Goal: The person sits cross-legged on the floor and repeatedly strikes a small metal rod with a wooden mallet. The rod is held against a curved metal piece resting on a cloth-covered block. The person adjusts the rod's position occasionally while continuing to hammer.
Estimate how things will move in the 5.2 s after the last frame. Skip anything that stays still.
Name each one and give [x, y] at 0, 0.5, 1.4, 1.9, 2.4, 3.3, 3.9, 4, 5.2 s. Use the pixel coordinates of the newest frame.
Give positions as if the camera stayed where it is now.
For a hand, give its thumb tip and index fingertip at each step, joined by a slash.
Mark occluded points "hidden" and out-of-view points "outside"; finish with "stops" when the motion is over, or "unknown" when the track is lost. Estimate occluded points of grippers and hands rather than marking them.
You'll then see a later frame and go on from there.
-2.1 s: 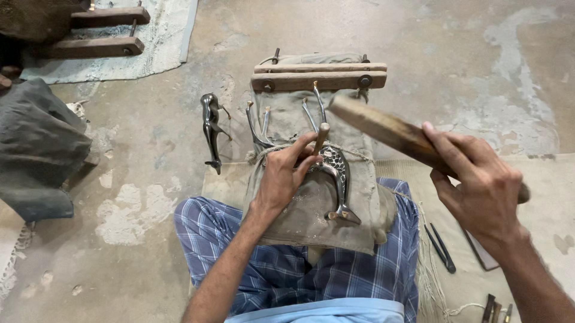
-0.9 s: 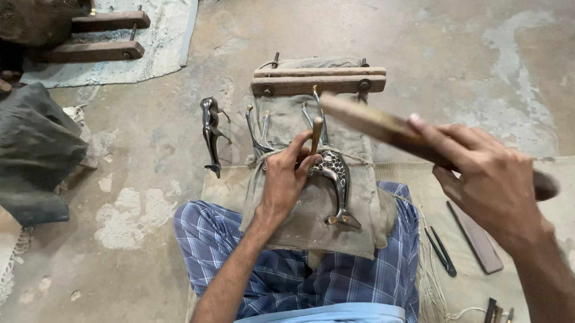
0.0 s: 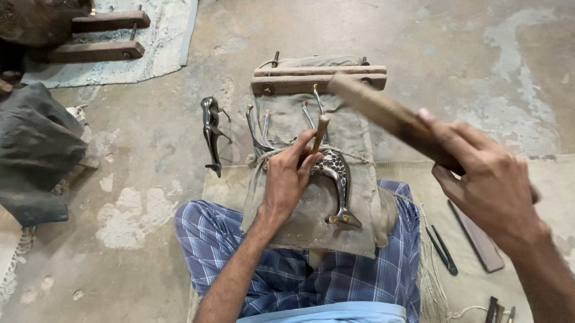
long wooden mallet stick: [426, 138] [435, 150] [424, 154] [407, 197] [396, 202] [410, 201] [427, 207] [408, 208] [422, 210]
small metal rod (chisel): [320, 135] [321, 137] [312, 136] [352, 157] [352, 162] [354, 163] [355, 164] [356, 165] [357, 168]
left hand: [322, 157]/[316, 130] [323, 157]/[318, 128] [316, 155]/[312, 126] [329, 174]/[349, 150] [333, 176]/[352, 153] [333, 176]/[353, 156] [333, 176]/[355, 157] [334, 176]/[356, 157] [327, 170]/[355, 159]
right hand: [439, 170]/[432, 122] [436, 173]/[419, 133] [431, 189]/[441, 141] [403, 229]/[422, 194] [405, 235]/[410, 196] [411, 232]/[428, 195] [413, 231]/[445, 197] [412, 233]/[433, 198] [412, 236]/[441, 202]

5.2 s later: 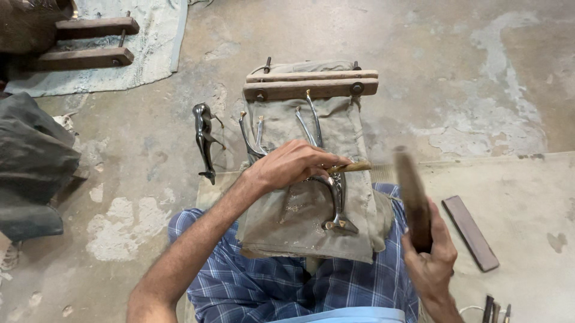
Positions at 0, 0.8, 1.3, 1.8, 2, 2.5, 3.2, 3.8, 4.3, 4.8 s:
long wooden mallet stick: [415, 207] [424, 194] [426, 203] [412, 194] [414, 191] [428, 194] [427, 198] [431, 203] [433, 208] [411, 203]
small metal rod (chisel): [350, 168] [350, 162] [339, 143] [353, 159] [356, 163] [354, 162] [357, 164] [356, 168] stops
left hand: [320, 171]/[348, 158] [328, 175]/[349, 155] [327, 164]/[339, 135] [331, 171]/[352, 154] [331, 174]/[352, 155] [335, 173]/[354, 154] [333, 175]/[354, 158] [331, 175]/[355, 159] [332, 173]/[356, 160] [327, 169]/[355, 160]
right hand: [407, 233]/[433, 198] [412, 223]/[440, 184] [416, 230]/[433, 199] [403, 220]/[415, 197] [404, 218]/[425, 189] [420, 224]/[444, 184] [420, 227]/[443, 189] [423, 229]/[450, 196] [416, 233]/[452, 200] [416, 236]/[430, 196]

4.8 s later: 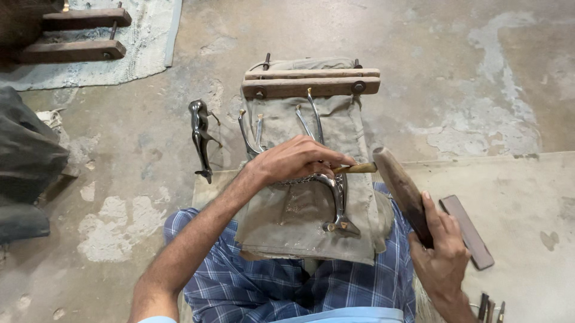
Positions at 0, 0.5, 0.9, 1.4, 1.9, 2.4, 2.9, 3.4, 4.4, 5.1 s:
long wooden mallet stick: [410, 204] [417, 201] [446, 201] [441, 219] [439, 217] [425, 169] [437, 149] [437, 147] [436, 170] [436, 173]
small metal rod (chisel): [356, 169] [356, 159] [358, 168] [361, 179] [345, 143] stops
left hand: [326, 168]/[355, 160] [336, 175]/[356, 152] [336, 172]/[357, 157] [335, 175]/[363, 166] [330, 164]/[344, 131] [331, 164]/[345, 137] [333, 162]/[345, 135] [332, 163]/[345, 135] stops
right hand: [414, 236]/[429, 197] [418, 230]/[433, 189] [428, 220]/[467, 186] [425, 233]/[464, 204] [392, 236]/[397, 227] [426, 199]/[438, 158] [446, 185]/[451, 134] [442, 185]/[450, 136] [445, 197]/[440, 154] [442, 200]/[442, 156]

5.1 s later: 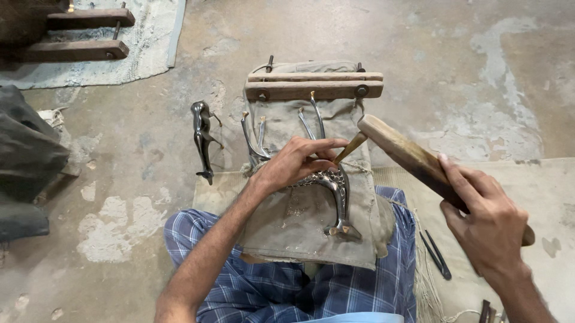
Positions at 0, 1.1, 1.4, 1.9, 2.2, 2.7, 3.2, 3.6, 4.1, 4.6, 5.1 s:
long wooden mallet stick: [438, 178] [430, 179] [439, 176] [449, 132] [445, 153] [440, 175] [448, 146] [433, 126] [442, 139] stops
small metal rod (chisel): [350, 148] [352, 149] [343, 139] [342, 137] [343, 138] [335, 139] [331, 136] [332, 135] stops
left hand: [334, 169]/[350, 142] [334, 168]/[351, 144] [331, 161]/[338, 134] [333, 161]/[339, 133] [333, 163]/[340, 134] [331, 160]/[335, 132] [331, 158]/[333, 128] [330, 158]/[332, 129] stops
right hand: [444, 204]/[444, 161] [439, 207]/[440, 164] [446, 202]/[443, 157] [454, 171]/[464, 117] [450, 183]/[441, 136] [441, 194]/[420, 156] [459, 170]/[443, 125] [445, 166]/[445, 107] [449, 167]/[431, 118] [448, 169]/[430, 123] [453, 168]/[436, 127]

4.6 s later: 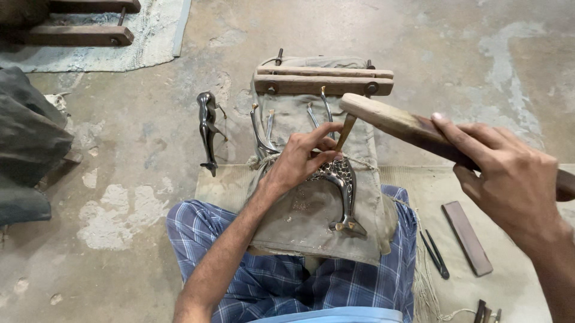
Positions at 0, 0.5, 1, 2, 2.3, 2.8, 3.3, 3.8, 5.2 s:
long wooden mallet stick: [453, 145] [454, 145] [452, 147] [458, 141] [443, 109] [426, 94] [443, 124] [446, 172] [463, 148]
small metal rod (chisel): [344, 133] [346, 134] [346, 134] [336, 127] [332, 130] [328, 127] [329, 127] [350, 137] [348, 136]
left hand: [340, 155]/[344, 128] [338, 156]/[346, 129] [336, 156]/[345, 126] [339, 151]/[332, 123] [336, 150]/[331, 126] [337, 148]/[328, 128] [334, 148]/[326, 115] [345, 162]/[349, 130] [344, 163]/[347, 131]
right hand: [457, 170]/[443, 124] [462, 170]/[449, 127] [462, 171]/[455, 124] [467, 161]/[451, 117] [458, 142]/[454, 89] [451, 132]/[438, 71] [466, 158]/[470, 115] [442, 190]/[427, 154] [470, 171]/[453, 132]

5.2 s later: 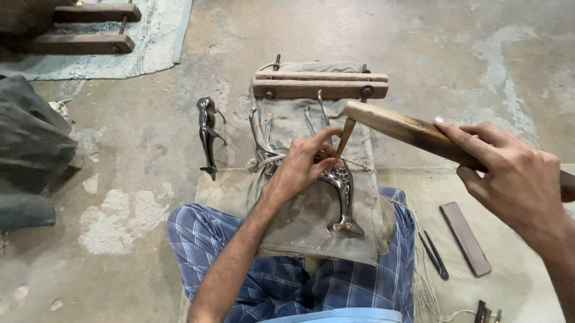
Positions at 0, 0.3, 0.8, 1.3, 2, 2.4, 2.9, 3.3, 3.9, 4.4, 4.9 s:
long wooden mallet stick: [456, 148] [449, 140] [448, 136] [447, 134] [446, 119] [454, 126] [457, 124] [460, 136] [451, 138] [423, 137] [441, 137]
small metal rod (chisel): [344, 138] [345, 138] [346, 139] [347, 139] [340, 134] [336, 132] [338, 132] [340, 133] [334, 139] [332, 134] [331, 134]
left hand: [341, 164]/[344, 132] [340, 164]/[343, 133] [339, 162]/[344, 131] [337, 160]/[345, 131] [340, 158]/[341, 129] [340, 156]/[334, 127] [340, 156]/[337, 128] [340, 156]/[338, 127] [331, 160]/[334, 130] [331, 157]/[330, 127] [332, 155]/[328, 125]
right hand: [465, 171]/[446, 133] [460, 166]/[454, 120] [459, 170]/[456, 114] [454, 172]/[462, 118] [462, 150]/[453, 99] [458, 141]/[431, 104] [464, 143]/[442, 103] [468, 159]/[442, 118] [381, 187]/[387, 171] [420, 163]/[427, 122] [445, 157]/[430, 117]

